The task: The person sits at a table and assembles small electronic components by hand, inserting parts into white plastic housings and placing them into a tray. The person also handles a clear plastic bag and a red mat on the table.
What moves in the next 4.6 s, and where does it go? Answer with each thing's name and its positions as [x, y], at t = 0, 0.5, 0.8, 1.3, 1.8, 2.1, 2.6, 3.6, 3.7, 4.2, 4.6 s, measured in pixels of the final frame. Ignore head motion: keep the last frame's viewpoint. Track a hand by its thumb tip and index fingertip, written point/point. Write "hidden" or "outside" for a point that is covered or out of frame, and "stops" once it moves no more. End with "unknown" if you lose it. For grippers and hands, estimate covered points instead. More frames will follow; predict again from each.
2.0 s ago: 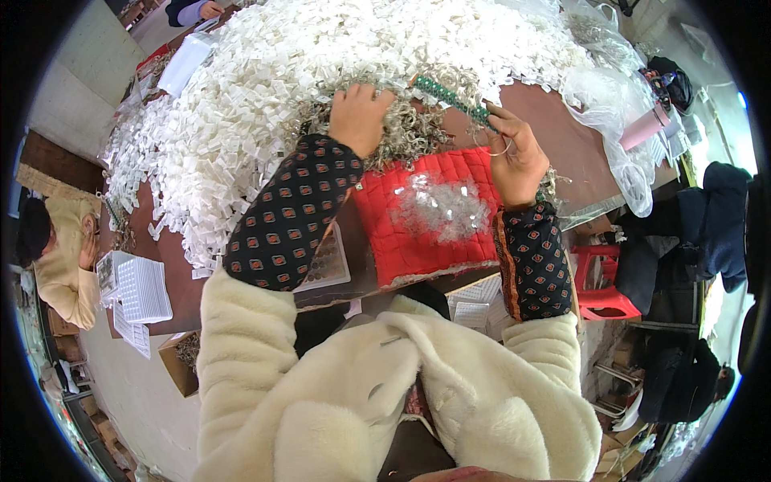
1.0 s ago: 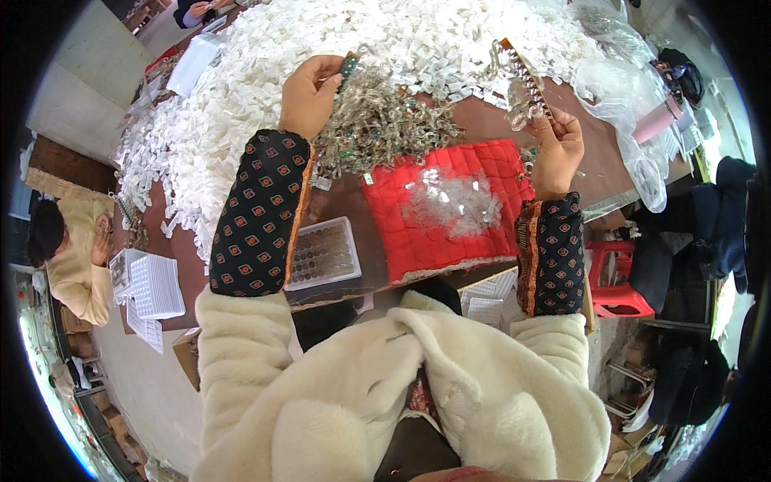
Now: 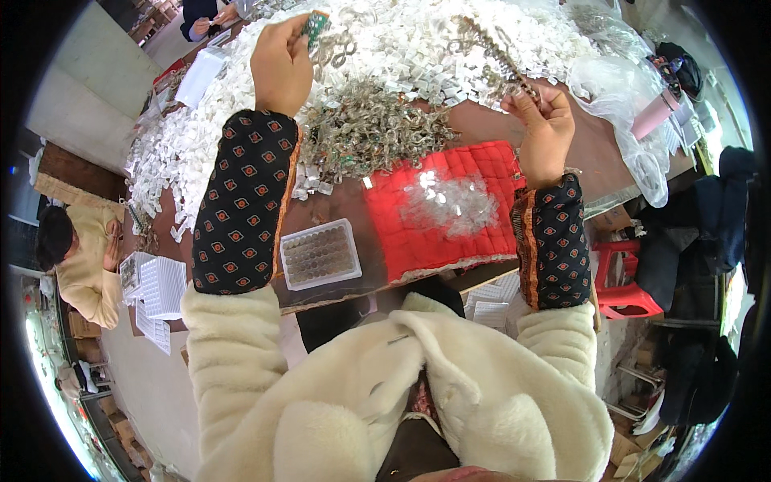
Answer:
long green circuit board strip with wires: [504, 59] [495, 42] [429, 21] [437, 21] [470, 4] outside outside outside outside [610, 87] [595, 90]
green and orange circuit board strip with wires: [314, 29] [307, 51] [350, 37] [414, 23] [449, 6] outside outside outside outside [594, 83] [584, 99]
short green circuit board strip with wires: hidden hidden hidden hidden hidden hidden [312, 55] [314, 79] [314, 79] hidden hidden
left hand: [303, 40]/[308, 19] [304, 54]/[305, 44] [343, 38]/[348, 30] [351, 86]/[355, 73] [311, 38]/[323, 49] [366, 88]/[363, 73] [308, 23]/[323, 32] [268, 1]/outside outside [458, 14]/[504, 32] [513, 86]/[511, 78]
right hand: [519, 93]/[527, 89] [506, 71]/[511, 70] [447, 37]/[447, 12] [432, 35]/[447, 11] [473, 19]/outside [467, 4]/outside outside [480, 19]/outside [495, 22]/outside [606, 104]/[617, 90] [589, 105]/[599, 94]

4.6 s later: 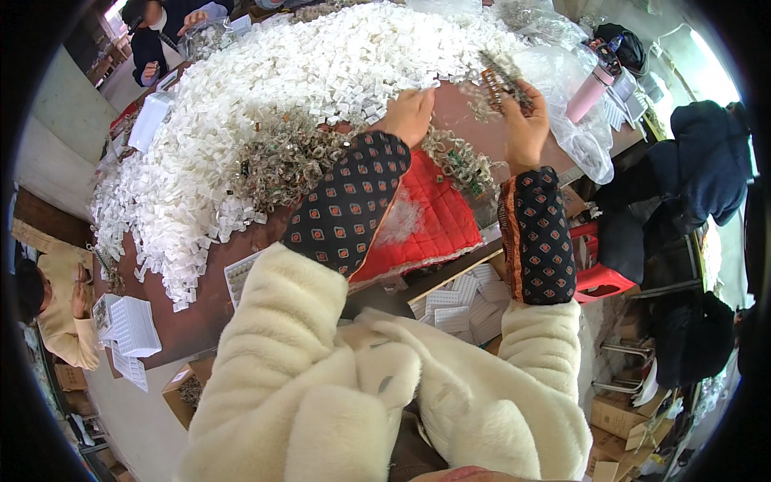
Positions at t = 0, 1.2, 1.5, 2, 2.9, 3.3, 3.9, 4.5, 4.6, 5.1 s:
long green circuit board strip with wires: [506, 80] [444, 139] [444, 139] hidden hidden hidden hidden hidden hidden hidden
green and orange circuit board strip with wires: [495, 90] [423, 144] [423, 144] hidden hidden hidden hidden hidden hidden hidden
tangled pile of wired circuit boards: [289, 157] [309, 151] [288, 152] [287, 162] stops
left hand: [427, 93]/[427, 86] [302, 193]/[303, 167] [279, 202]/[280, 176] [228, 280]/[222, 267] [230, 363]/[232, 366] [268, 349]/[271, 347] [267, 324]/[262, 321] [240, 302]/[239, 305] [238, 301]/[238, 304] [236, 309]/[236, 311]
right hand: [504, 95]/[514, 83] [362, 157]/[362, 136] [333, 171]/[325, 153] [312, 177]/[308, 171] [317, 279]/[307, 273] [340, 314]/[334, 308] [233, 337]/[215, 329] [240, 329]/[216, 313] [241, 326]/[216, 310] [239, 322]/[211, 306]

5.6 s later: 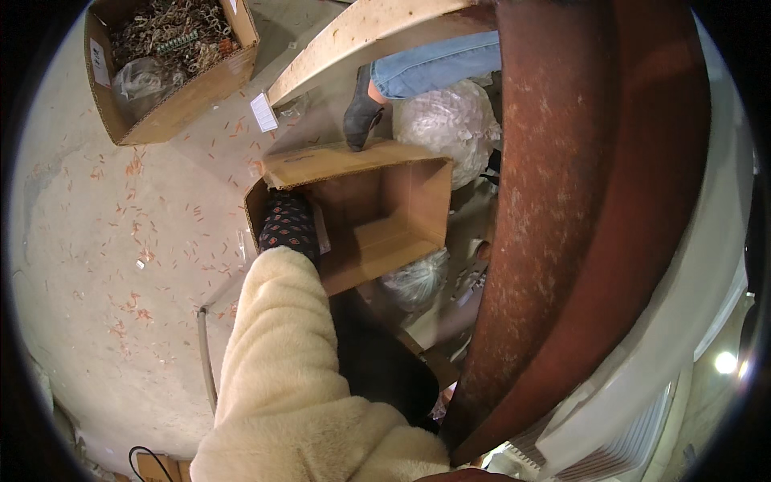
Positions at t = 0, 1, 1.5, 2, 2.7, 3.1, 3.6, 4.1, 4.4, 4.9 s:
clear plastic bag: hidden [329, 347] [365, 429] [372, 422] [370, 426] [372, 423] [382, 442] [361, 435] [354, 418] [352, 425]
left hand: [308, 140]/[303, 133] [275, 333]/[279, 324] [335, 442]/[334, 430] [360, 423]/[394, 411] [373, 427]/[367, 418] [372, 415]/[358, 403] [360, 458]/[402, 454] [304, 417]/[338, 413] [268, 386]/[275, 370] [278, 395]/[287, 382]
right hand: [423, 426]/[473, 426] [411, 455]/[467, 445] [375, 436]/[369, 423] [383, 425]/[375, 416] [380, 441]/[374, 430] [366, 449]/[405, 441] [382, 446]/[382, 441] [380, 450]/[372, 448] stops

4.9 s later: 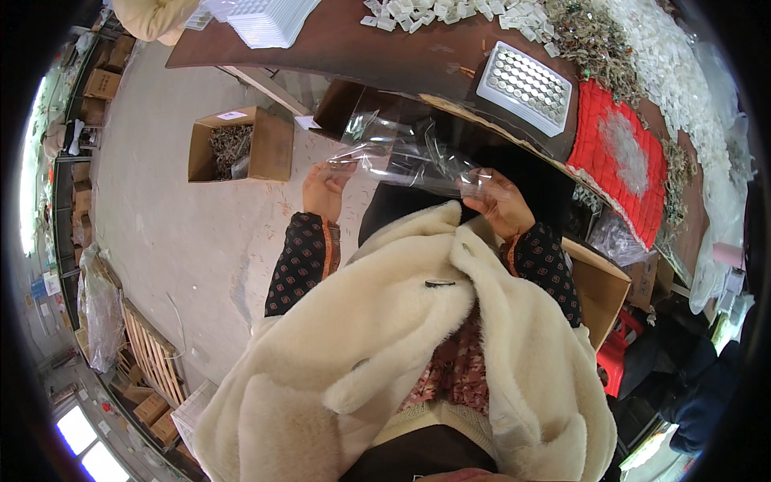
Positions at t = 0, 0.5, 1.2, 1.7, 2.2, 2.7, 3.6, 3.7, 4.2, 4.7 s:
clear plastic bag: [400, 154] [424, 162] [415, 184] [420, 182] [409, 199] [407, 128] outside outside outside outside
left hand: [331, 165]/[334, 156] [372, 196]/[378, 203] [321, 160]/[340, 161] [394, 214]/[398, 200] [421, 262]/[422, 249] [349, 125]/[325, 90] outside outside outside outside/[379, 5]
right hand: [481, 175]/[473, 175] [493, 159]/[476, 167] [516, 167]/[500, 183] [533, 180]/[517, 181] [442, 230]/[424, 210] [457, 113]/[437, 57] outside outside outside outside

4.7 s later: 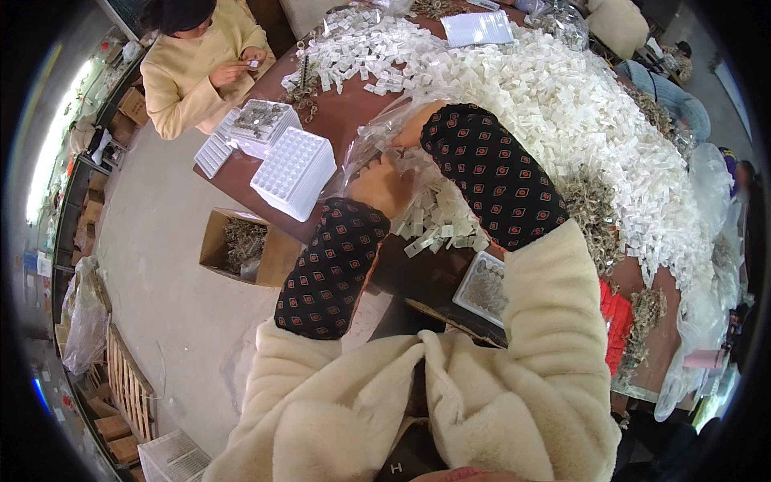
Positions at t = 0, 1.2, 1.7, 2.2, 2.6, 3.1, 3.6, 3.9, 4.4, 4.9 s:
small white plastic housing: hidden hidden hidden [414, 226] [484, 302] [481, 294] [477, 298] [496, 306] [506, 289] [493, 301]
small wired circuit piece: hidden hidden hidden hidden hidden hidden [607, 281] [619, 280] [536, 314] [515, 319]
left hand: [405, 174]/[389, 175] [433, 214]/[432, 203] [445, 232]/[444, 214] [438, 214]/[437, 217] [486, 307]/[497, 291] [484, 302]/[493, 282] [479, 312]/[488, 292] [501, 322]/[506, 311] [517, 305]/[520, 293] [504, 311]/[499, 299]
right hand: [390, 144]/[408, 130] [579, 271]/[574, 249] [545, 346]/[544, 333] [528, 284]/[534, 261] [505, 297]/[503, 291] [608, 289]/[611, 283] [605, 285]/[613, 280] [621, 292]/[621, 280] [543, 321]/[543, 307] [517, 330]/[539, 310]

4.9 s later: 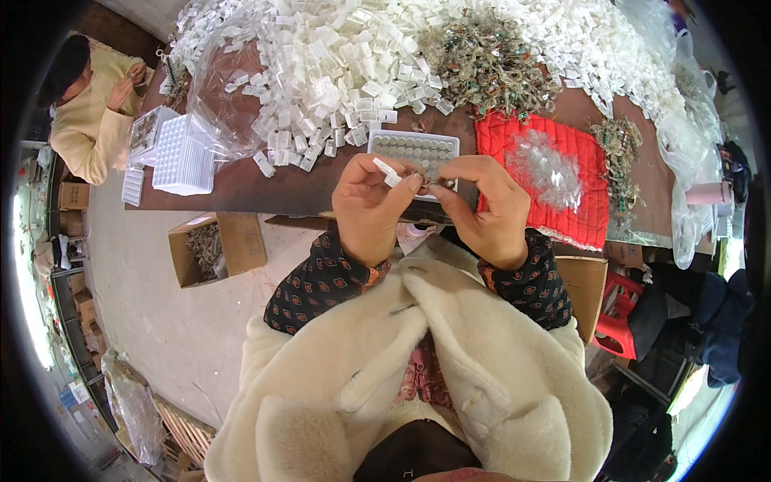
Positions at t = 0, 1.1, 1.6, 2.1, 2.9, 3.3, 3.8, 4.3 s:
small white plastic housing: [389, 172] [395, 158] [401, 165] [399, 164] [393, 161] [396, 170] [393, 169] [411, 196]
small wired circuit piece: [426, 183] [429, 169] [423, 173] [416, 181] [414, 184] [417, 191] [405, 199] [412, 216]
left hand: [409, 180]/[395, 168] [408, 177]/[404, 159] [410, 183]/[404, 163] [406, 192]/[392, 171] [401, 189]/[382, 172] [400, 195]/[383, 178] [392, 197]/[385, 184] [404, 215]/[403, 203]
right hand: [439, 196]/[448, 160] [441, 183]/[440, 170] [437, 179]/[438, 169] [427, 189]/[422, 175] [416, 195]/[426, 180] [428, 192]/[447, 181] [416, 215]/[411, 192] [425, 212]/[421, 198]

